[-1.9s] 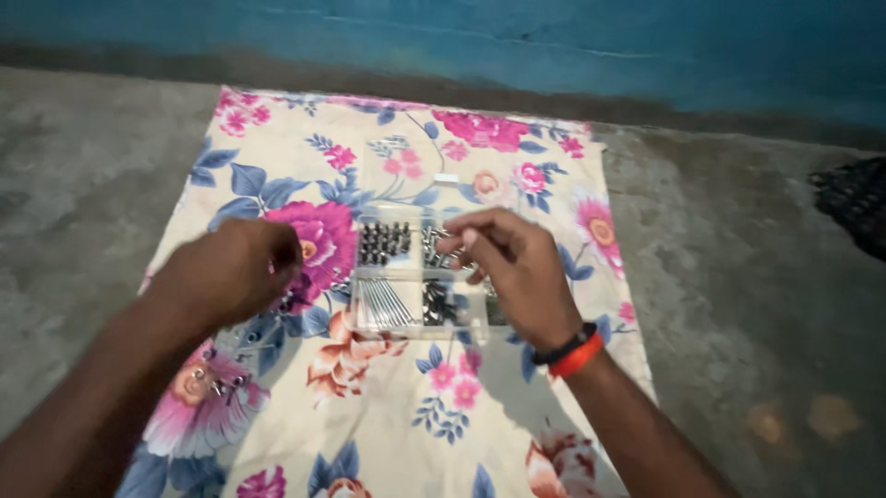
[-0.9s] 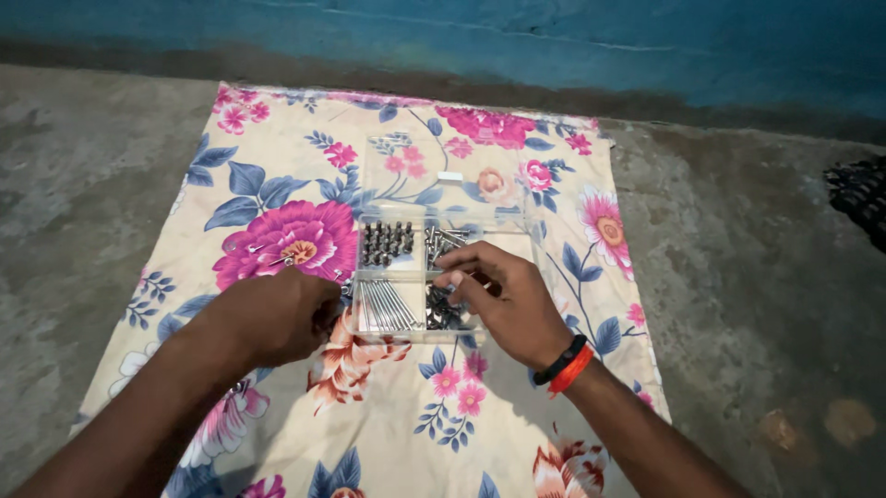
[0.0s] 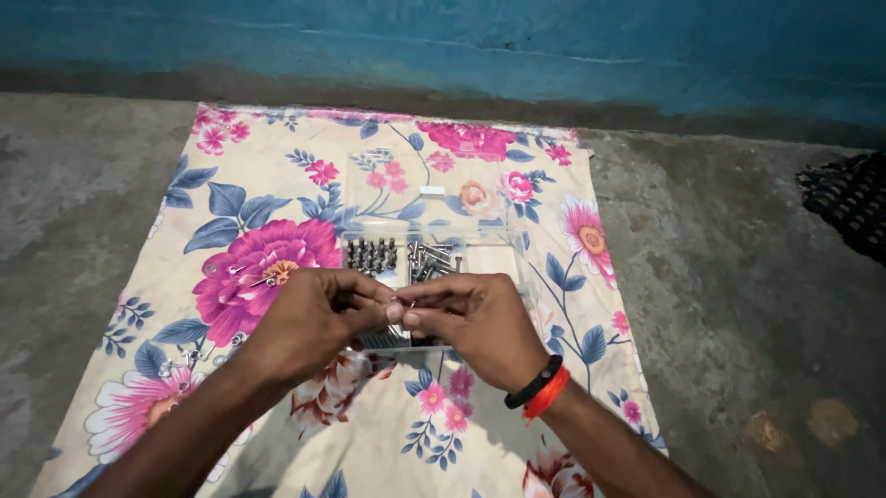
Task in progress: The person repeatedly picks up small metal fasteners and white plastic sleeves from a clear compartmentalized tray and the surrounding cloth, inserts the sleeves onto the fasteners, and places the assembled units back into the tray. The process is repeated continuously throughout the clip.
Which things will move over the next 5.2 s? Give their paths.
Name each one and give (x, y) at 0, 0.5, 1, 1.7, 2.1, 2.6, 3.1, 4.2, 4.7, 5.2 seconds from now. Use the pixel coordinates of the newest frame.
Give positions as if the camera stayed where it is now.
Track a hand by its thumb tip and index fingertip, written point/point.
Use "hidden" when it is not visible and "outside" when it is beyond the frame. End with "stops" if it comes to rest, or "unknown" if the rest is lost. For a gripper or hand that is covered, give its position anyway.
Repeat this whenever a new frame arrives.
small silver screw: (397, 300) (400, 299) (405, 290) (506, 297) hidden hidden hidden hidden hidden hidden
left hand: (394, 311)/(395, 312) (403, 318)/(396, 309) (397, 301)/(401, 291) (333, 267)/(336, 256) (328, 275)/(331, 253) (259, 302)/(253, 278) (264, 318)/(259, 308) (257, 323)/(255, 310) (259, 324)/(259, 311) (281, 332)/(265, 318)
right hand: (410, 317)/(399, 292) (417, 310)/(410, 290) (422, 299)/(416, 280) (518, 305)/(507, 296) (514, 298)/(504, 294) (528, 302)/(508, 296) (524, 303)/(497, 296) (512, 290)/(489, 291) (512, 289)/(490, 291) (497, 285)/(475, 284)

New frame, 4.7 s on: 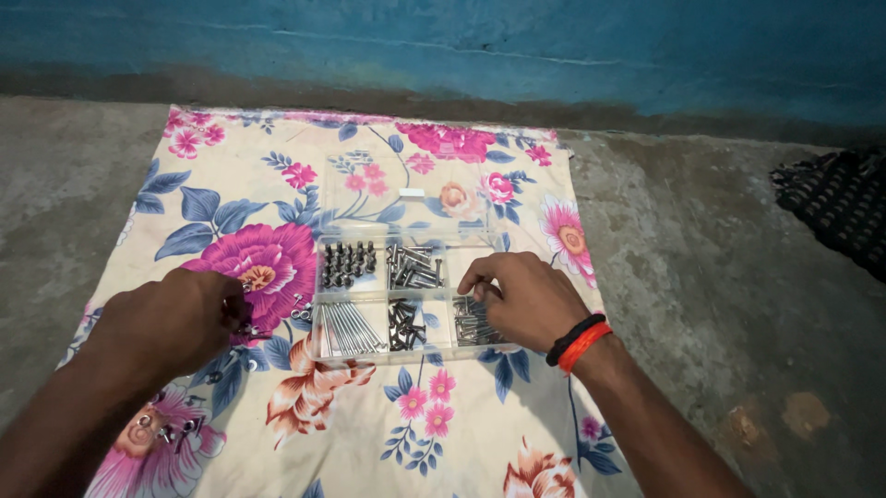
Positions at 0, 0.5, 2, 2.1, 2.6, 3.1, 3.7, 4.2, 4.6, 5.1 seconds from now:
left hand: (231, 334)/(231, 320) (254, 341)/(237, 327) (257, 320)/(250, 308) (244, 329)/(248, 315) (208, 324)/(205, 314) (213, 329)/(211, 324) (150, 370)/(195, 317) (180, 319)/(209, 300) (202, 312)/(210, 291) (236, 272)/(224, 264)
right hand: (490, 292)/(468, 294) (475, 288)/(453, 287) (447, 297)/(435, 293) (445, 304)/(432, 298) (255, 450)/(219, 425) (224, 407)/(239, 342) (228, 406)/(252, 341) (224, 392)/(239, 338) (290, 408)/(292, 394) (547, 271)/(549, 262)

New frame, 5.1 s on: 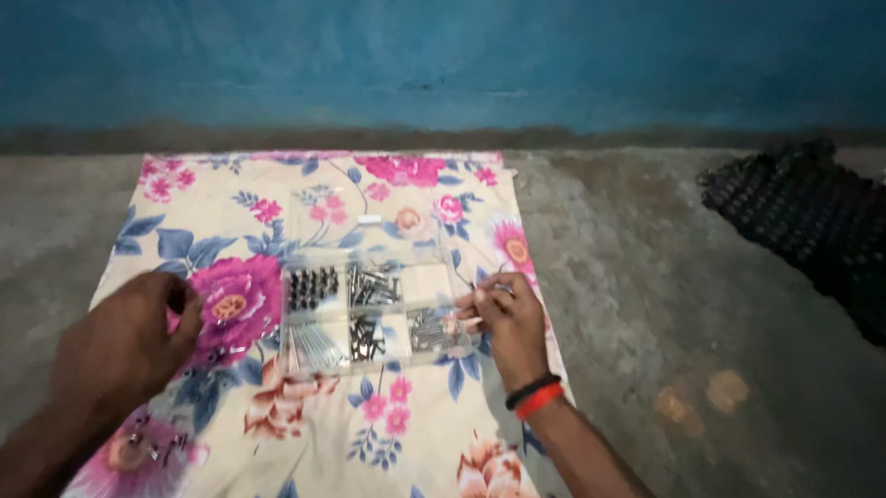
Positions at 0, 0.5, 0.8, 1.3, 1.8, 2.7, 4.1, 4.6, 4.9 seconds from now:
small bunch of silver screws: hidden (365, 352) (349, 347) (390, 341) (407, 335) (431, 328) (425, 325) (425, 326) (443, 371)
left hand: (200, 315)/(190, 308) (367, 346)/(368, 343) (373, 347)/(373, 349) (381, 348)/(377, 348) (387, 363)/(394, 350) (394, 410)/(391, 363) (358, 385)/(332, 308) (355, 379)/(332, 304) (341, 347)/(334, 261)
right hand: (476, 296)/(479, 288) (423, 331)/(424, 320) (401, 342)/(397, 335) (402, 345)/(398, 334) (415, 340)/(411, 331) (437, 331)/(435, 322) (428, 327)/(429, 317) (430, 332)/(431, 323) (444, 375)/(448, 366)

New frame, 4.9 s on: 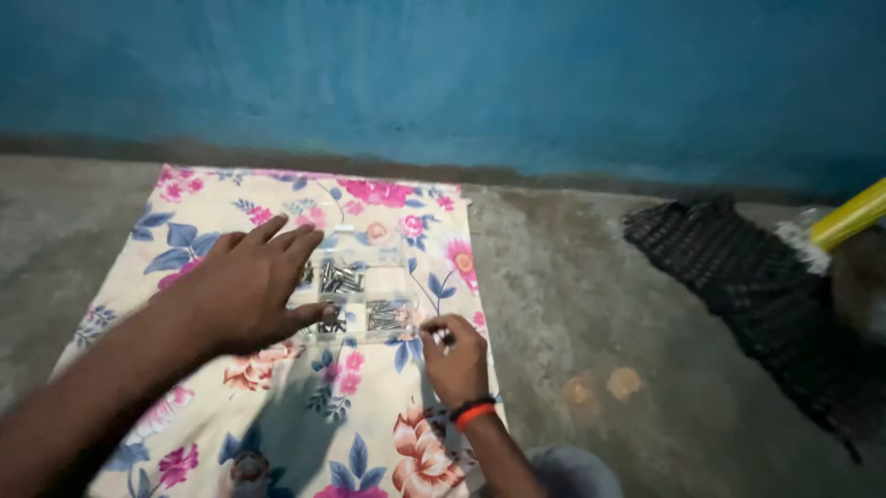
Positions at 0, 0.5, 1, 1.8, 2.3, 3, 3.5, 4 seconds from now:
small bunch of silver screws: (422, 332) (451, 371) (441, 305) (421, 343) (402, 290) (391, 294) hidden hidden
left hand: (328, 307)/(318, 224) (269, 311)/(261, 274) (246, 326)/(227, 276) (274, 361)/(251, 256) (285, 354)/(278, 272) (294, 346)/(290, 271) (287, 350)/(289, 275) (282, 343)/(288, 276)
right hand: (424, 335)/(427, 328) (462, 376)/(461, 369) (451, 319)/(444, 307) (427, 347)/(430, 345) (417, 295)/(409, 289) (403, 299)/(396, 291) (407, 307)/(376, 293) (407, 324)/(412, 290)

